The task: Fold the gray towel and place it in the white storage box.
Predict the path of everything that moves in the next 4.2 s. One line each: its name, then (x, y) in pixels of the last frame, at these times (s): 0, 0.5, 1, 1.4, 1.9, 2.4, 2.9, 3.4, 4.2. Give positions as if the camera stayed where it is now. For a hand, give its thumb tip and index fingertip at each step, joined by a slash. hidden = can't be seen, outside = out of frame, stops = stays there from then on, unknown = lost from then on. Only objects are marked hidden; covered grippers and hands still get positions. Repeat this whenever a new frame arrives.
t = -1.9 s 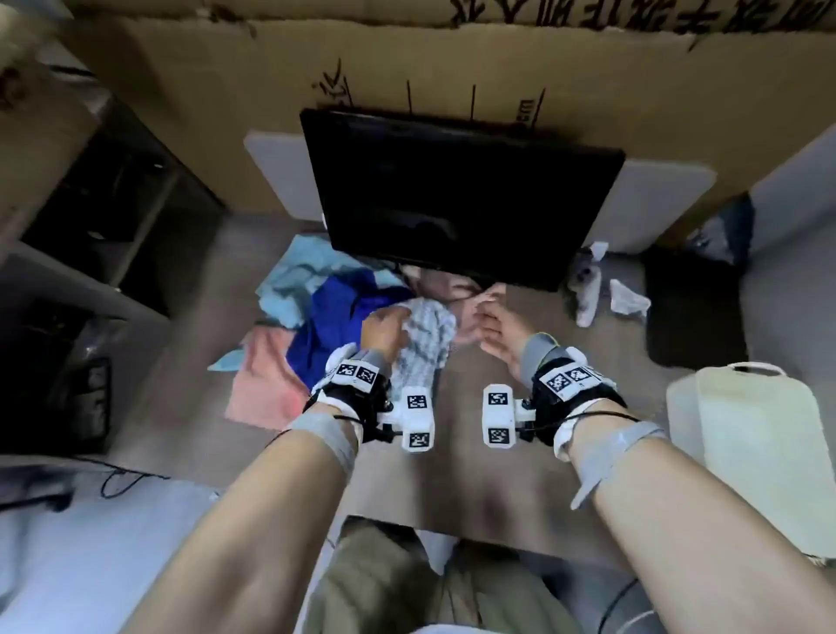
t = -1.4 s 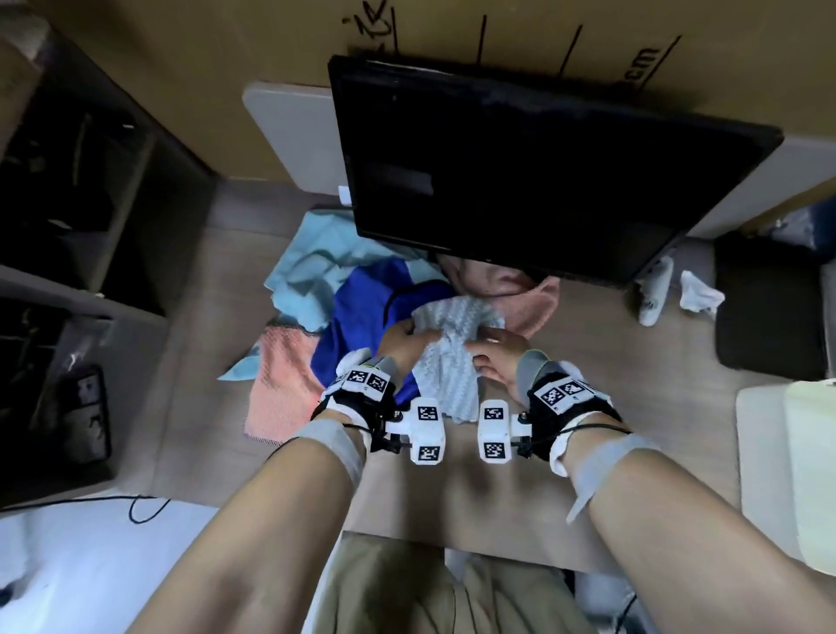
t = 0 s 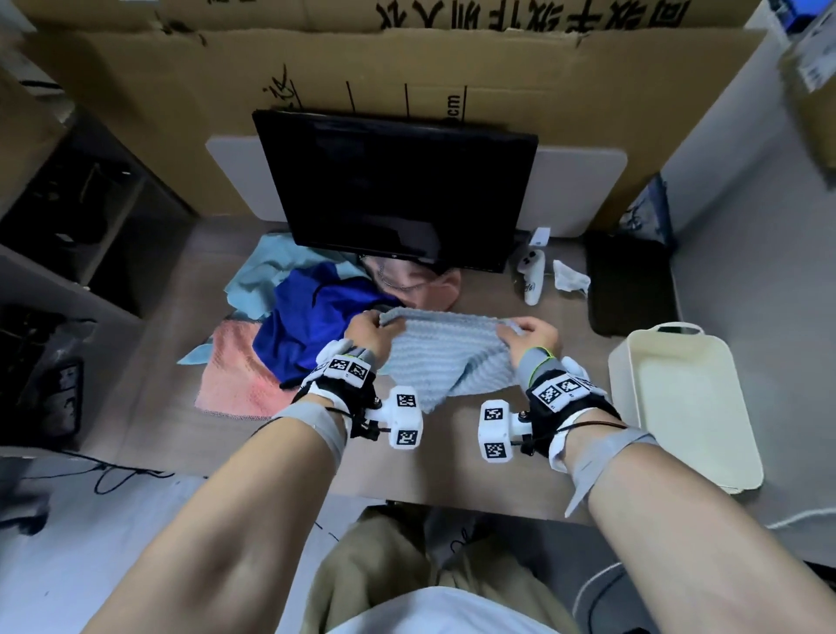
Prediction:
light gray-blue zigzag towel: (448, 350) (468, 270) (479, 366) (481, 392) (477, 380) (474, 378) (476, 373) (478, 380) (441, 364)
left hand: (402, 321)/(393, 327) (395, 221)/(393, 238) (407, 383)/(404, 392) (408, 395)/(409, 408) (417, 352)/(411, 367) (407, 347)/(406, 351) (456, 402)/(463, 409) (441, 391)/(449, 399) (435, 389)/(446, 384)
right hand: (499, 327)/(504, 327) (562, 229)/(568, 246) (559, 393)/(552, 401) (560, 403)/(554, 417) (553, 367)/(548, 377) (545, 351)/(545, 351) (476, 399)/(469, 407) (528, 389)/(538, 404) (445, 370)/(449, 362)

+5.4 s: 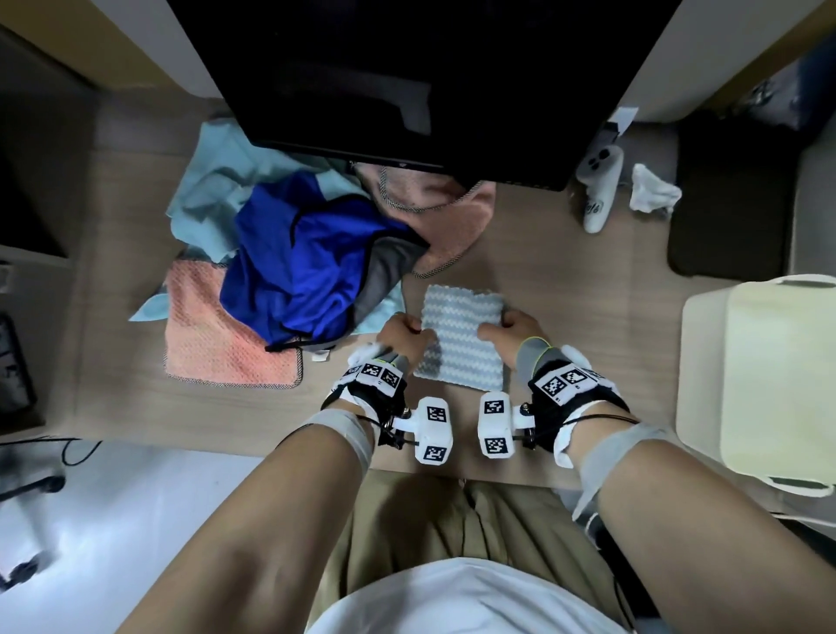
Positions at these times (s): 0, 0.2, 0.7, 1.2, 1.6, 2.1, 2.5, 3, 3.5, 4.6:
light gray-blue zigzag towel: (462, 336) (477, 333) (550, 330) (667, 335) (578, 337) (582, 315) (594, 335) (576, 323) (576, 321) (588, 319)
white storage box: (764, 382) (764, 382) (764, 382) (764, 382) (693, 361) (627, 374) (628, 364) stops
left hand: (428, 333)/(420, 329) (442, 326)/(433, 305) (564, 341)/(562, 325) (695, 363)/(703, 352) (592, 353)/(591, 335) (589, 314)/(589, 311) (618, 329)/(594, 304) (599, 296)/(553, 282) (596, 323)/(566, 322) (593, 327)/(569, 324)
right hand: (473, 330)/(480, 331) (488, 334)/(494, 312) (602, 353)/(600, 324) (748, 340)/(747, 336) (632, 341)/(626, 340) (626, 305)/(627, 310) (637, 335)/(654, 328) (629, 324)/(636, 307) (610, 326)/(636, 321) (601, 339)/(600, 314)

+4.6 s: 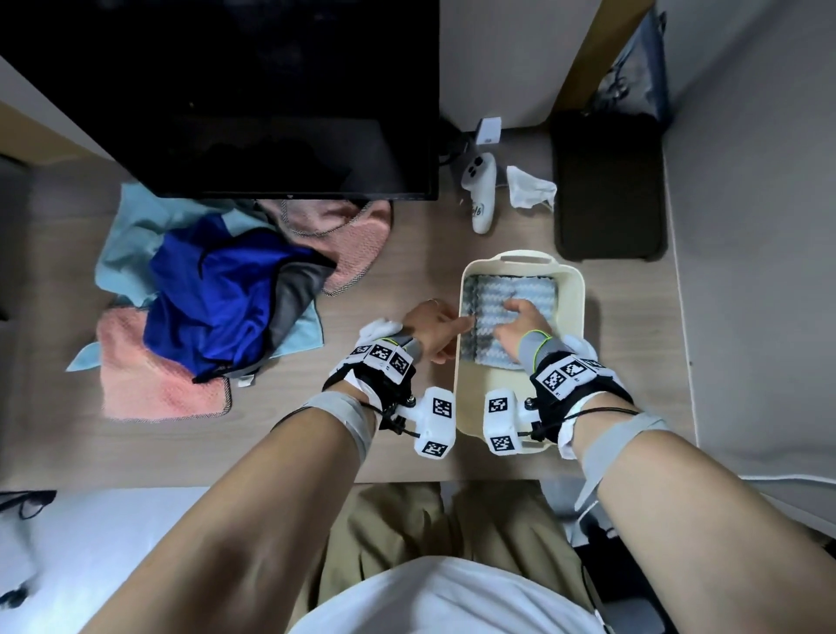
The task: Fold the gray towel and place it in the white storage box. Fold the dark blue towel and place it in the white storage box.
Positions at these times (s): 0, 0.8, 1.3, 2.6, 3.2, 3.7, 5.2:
light gray-blue zigzag towel: (504, 314) (529, 313) stops
gray and blue black-edged towel: (248, 298) (248, 298) (248, 298) (293, 348) (320, 405) (273, 406) (297, 395)
left hand: (474, 318)/(459, 319) (384, 303)/(388, 306) (253, 333)/(256, 324) (258, 337)/(271, 317) (289, 389)/(296, 378) (214, 401)/(201, 398) (201, 332)/(216, 339)
right hand: (497, 329)/(497, 306) (447, 284)/(436, 287) (296, 306)/(298, 293) (307, 311)/(313, 319) (344, 367)/(339, 351) (330, 385)/(352, 388) (378, 344)/(376, 351)

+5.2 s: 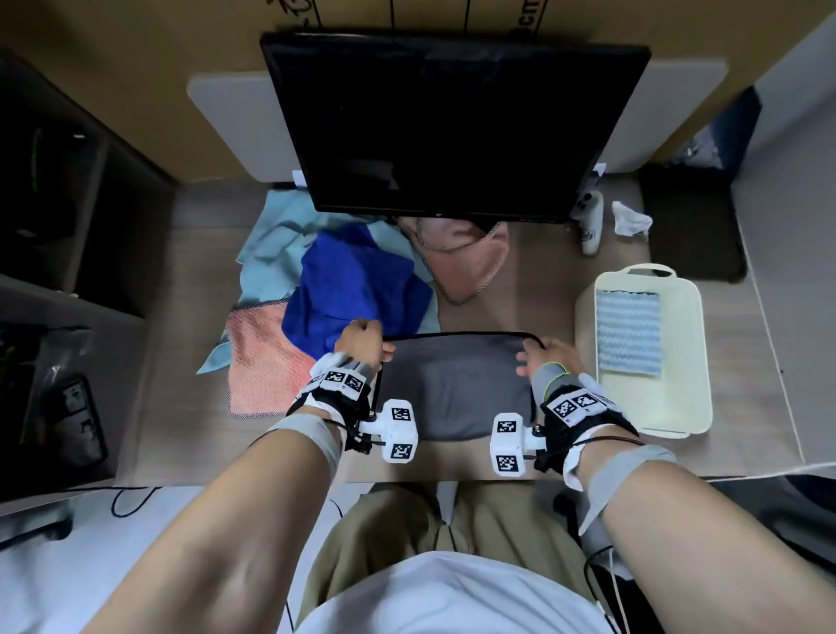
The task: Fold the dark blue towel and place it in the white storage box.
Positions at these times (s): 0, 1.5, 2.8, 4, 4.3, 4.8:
gray and blue black-edged towel: (456, 384) (461, 417) (420, 419) (463, 409) (530, 389) (653, 352)
left hand: (372, 324)/(380, 332) (386, 443)/(376, 432) (383, 414)/(387, 406) (424, 404)/(424, 400) (519, 355)/(507, 366) (627, 331)/(615, 329)
right hand: (530, 340)/(528, 345) (524, 445)/(532, 439) (412, 408)/(426, 396) (460, 400)/(468, 386) (533, 370)/(538, 365) (671, 332)/(672, 338)

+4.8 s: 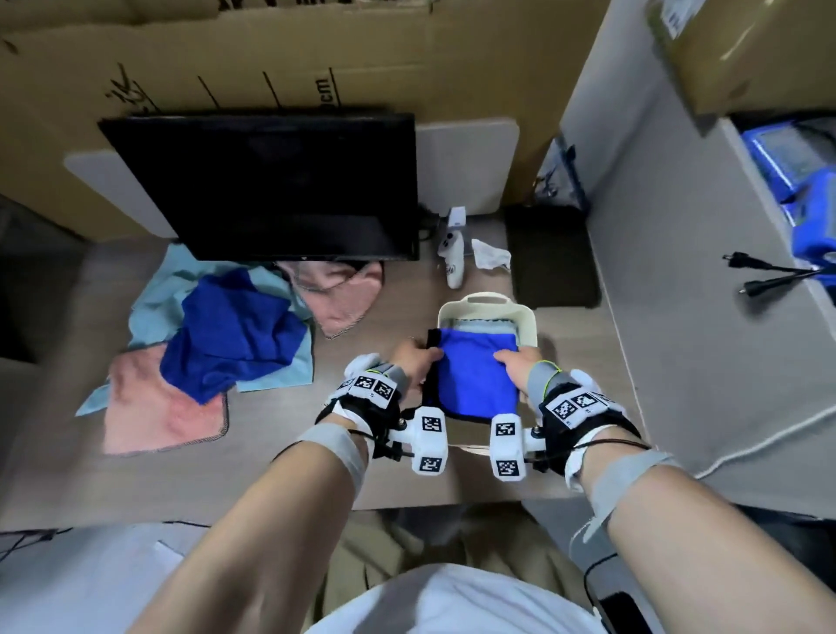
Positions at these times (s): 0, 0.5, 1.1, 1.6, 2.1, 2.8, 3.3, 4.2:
gray and blue black-edged towel: (474, 374) (491, 348) (487, 348) (482, 347) (465, 354) stops
dark blue towel: (230, 333) (230, 333) (230, 333) (230, 333) (230, 333) (230, 333) (208, 319) (259, 379)
left hand: (441, 354)/(439, 354) (465, 346)/(456, 316) (470, 328)/(476, 332) (475, 343)/(461, 324) (385, 326)/(388, 317) (218, 374)/(225, 355) (235, 360)/(230, 354) (195, 337)/(188, 340)
right hand: (493, 355)/(499, 361) (509, 340)/(511, 332) (498, 318)/(496, 320) (491, 341)/(503, 318) (415, 307)/(413, 305) (256, 372)/(261, 359) (237, 354)/(242, 348) (275, 378)/(287, 374)

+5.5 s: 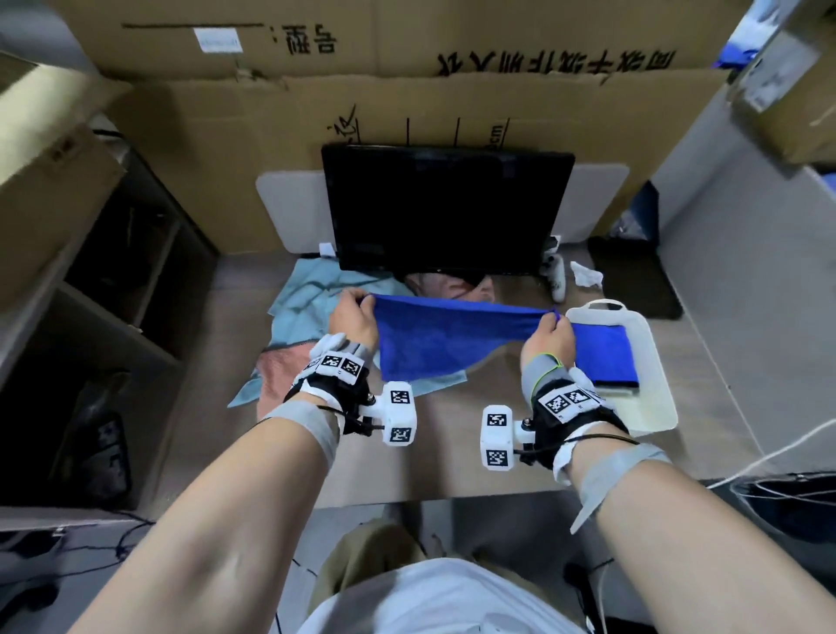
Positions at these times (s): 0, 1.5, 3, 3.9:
dark blue towel: (451, 329) (455, 420) (450, 433) (433, 440)
left hand: (368, 295)/(368, 296) (377, 390)/(373, 389) (438, 447)/(443, 439) (401, 458)/(392, 451)
right hand: (556, 314)/(553, 323) (513, 388)/(519, 394) (470, 426)/(479, 416) (438, 431)/(467, 439)

